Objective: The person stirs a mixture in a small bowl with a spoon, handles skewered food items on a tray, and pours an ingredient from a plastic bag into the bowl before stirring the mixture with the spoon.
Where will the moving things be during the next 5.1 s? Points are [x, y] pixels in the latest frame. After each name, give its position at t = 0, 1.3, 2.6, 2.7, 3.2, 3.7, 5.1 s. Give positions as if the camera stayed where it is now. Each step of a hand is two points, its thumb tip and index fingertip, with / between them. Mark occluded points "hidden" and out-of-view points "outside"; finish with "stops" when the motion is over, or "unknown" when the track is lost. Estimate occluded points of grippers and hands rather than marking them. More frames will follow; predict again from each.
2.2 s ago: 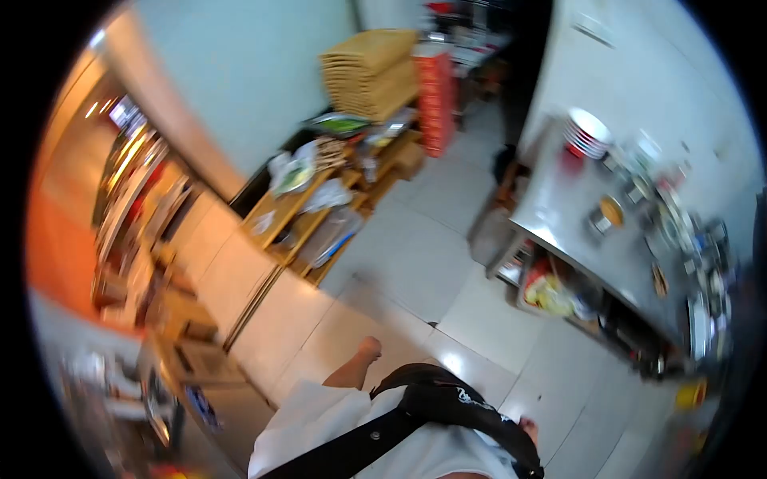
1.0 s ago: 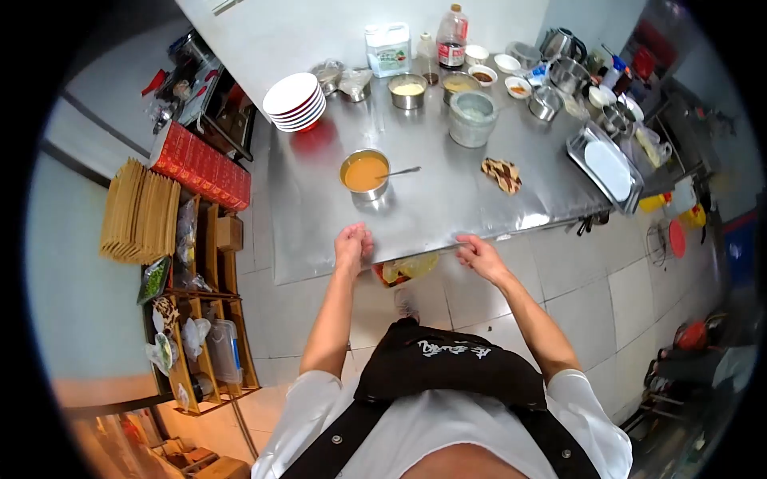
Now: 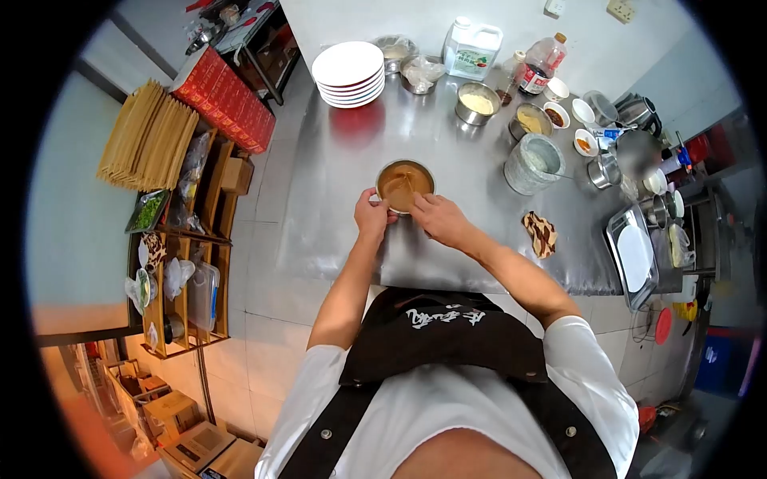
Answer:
long metal spoon: [413, 194] [415, 197] [418, 209] [411, 202] [407, 204] [403, 203] hidden
right hand: [421, 222]/[416, 209] [427, 215]/[421, 209] [434, 223]/[427, 220] [426, 222]/[418, 219] [425, 222]/[417, 218] [422, 221]/[415, 218] [409, 221]/[407, 216]

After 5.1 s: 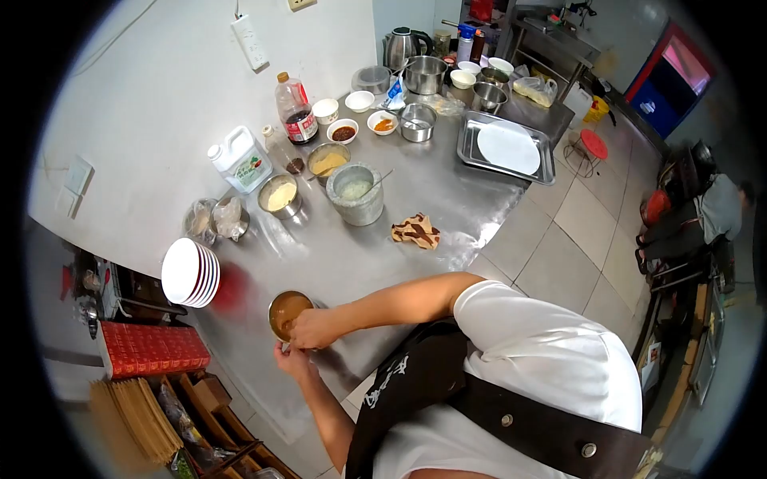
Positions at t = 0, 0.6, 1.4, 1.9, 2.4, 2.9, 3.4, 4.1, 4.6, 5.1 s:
long metal spoon: hidden hidden [293, 322] [286, 331] [290, 332] [291, 338] [290, 339] [284, 328] [293, 324] [300, 331]
right hand: [311, 344]/[307, 341] [317, 332]/[313, 329] [312, 326]/[304, 329] [307, 329]/[301, 335] [308, 328]/[302, 333] [310, 331]/[305, 337] [308, 336]/[303, 342] [304, 328]/[300, 333] [314, 327]/[308, 329] [319, 336]/[316, 336]

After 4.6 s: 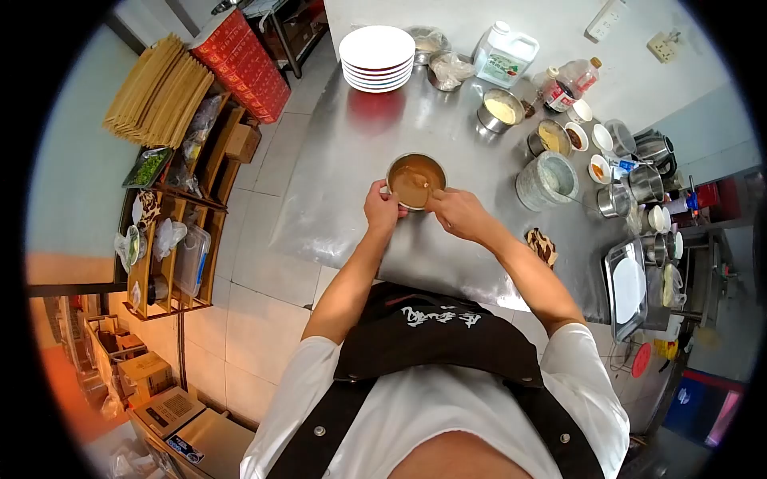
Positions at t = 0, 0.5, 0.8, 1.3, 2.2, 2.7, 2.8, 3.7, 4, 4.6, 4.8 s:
right hand: [439, 215]/[433, 210] [435, 224]/[433, 222] [437, 215]/[433, 212] [436, 226]/[432, 222] [433, 230]/[430, 227] [429, 235]/[429, 231] [425, 228]/[425, 223] [429, 223]/[425, 221] [429, 232]/[425, 229] [430, 225]/[428, 218] [436, 234]/[433, 227]

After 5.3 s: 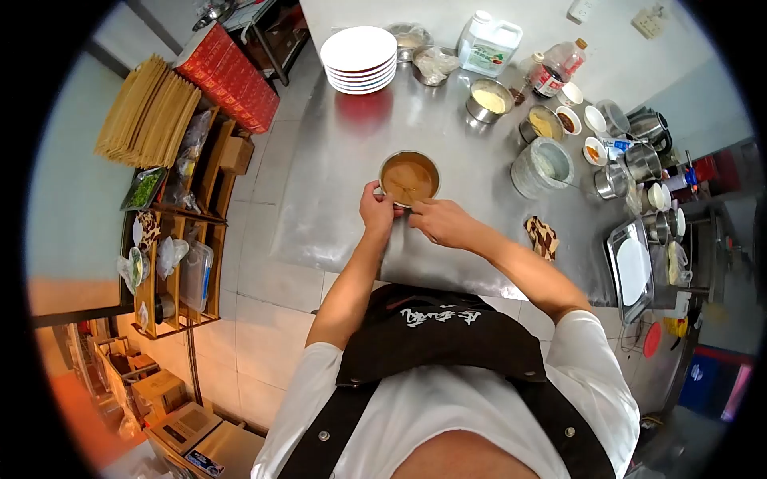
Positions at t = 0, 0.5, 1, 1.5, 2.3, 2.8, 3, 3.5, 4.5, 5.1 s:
right hand: [425, 229]/[418, 224] [424, 223]/[423, 219] [427, 217]/[426, 214] [432, 218]/[428, 215] [428, 219]/[426, 214] [429, 225]/[429, 221] [419, 216]/[419, 213] [430, 210]/[427, 206] [435, 219]/[431, 218] [425, 215]/[422, 213]

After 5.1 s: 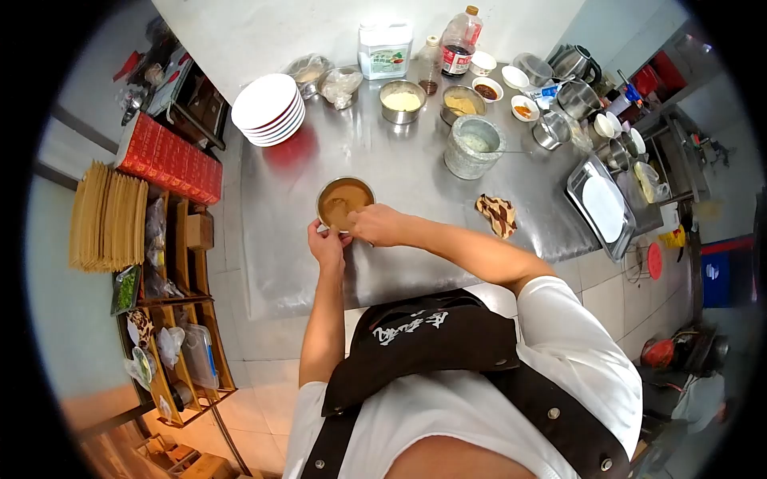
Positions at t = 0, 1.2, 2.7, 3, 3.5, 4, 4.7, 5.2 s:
long metal spoon: [351, 214] [351, 217] [357, 219] [351, 213] [355, 215] [379, 206] [361, 205] [346, 217]
right hand: [367, 236]/[363, 235] [366, 239]/[364, 240] [378, 241]/[372, 239] [373, 240]/[368, 234] [376, 238]/[371, 232] [385, 201]/[374, 199] [392, 226]/[374, 224] [369, 240]/[357, 236]

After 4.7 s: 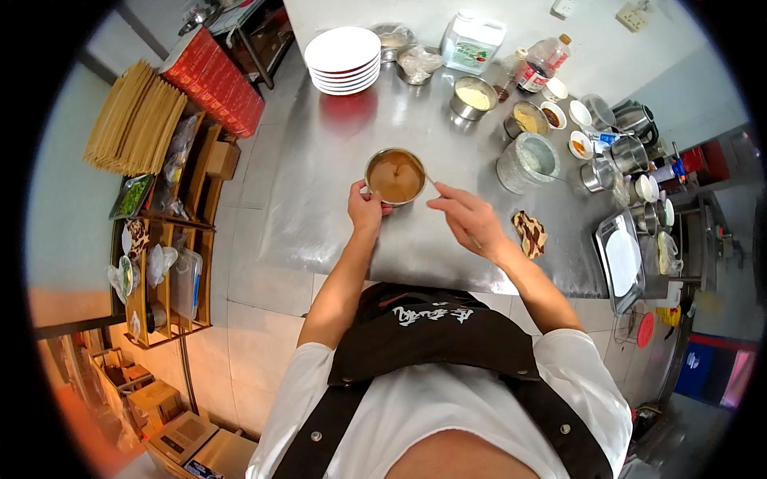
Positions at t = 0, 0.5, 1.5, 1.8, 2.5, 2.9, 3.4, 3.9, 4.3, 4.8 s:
long metal spoon: [429, 180] [399, 188] [436, 173] [429, 168] [398, 189] [407, 202] [410, 200] [404, 199] [407, 194] [399, 193]
right hand: [451, 211]/[437, 202] [413, 217]/[403, 209] [454, 180]/[442, 172] [454, 200]/[441, 188] [417, 224]/[404, 209] [425, 225]/[411, 217] [424, 226]/[408, 215] [419, 225]/[412, 216] [418, 227]/[409, 217] [413, 224]/[403, 214]

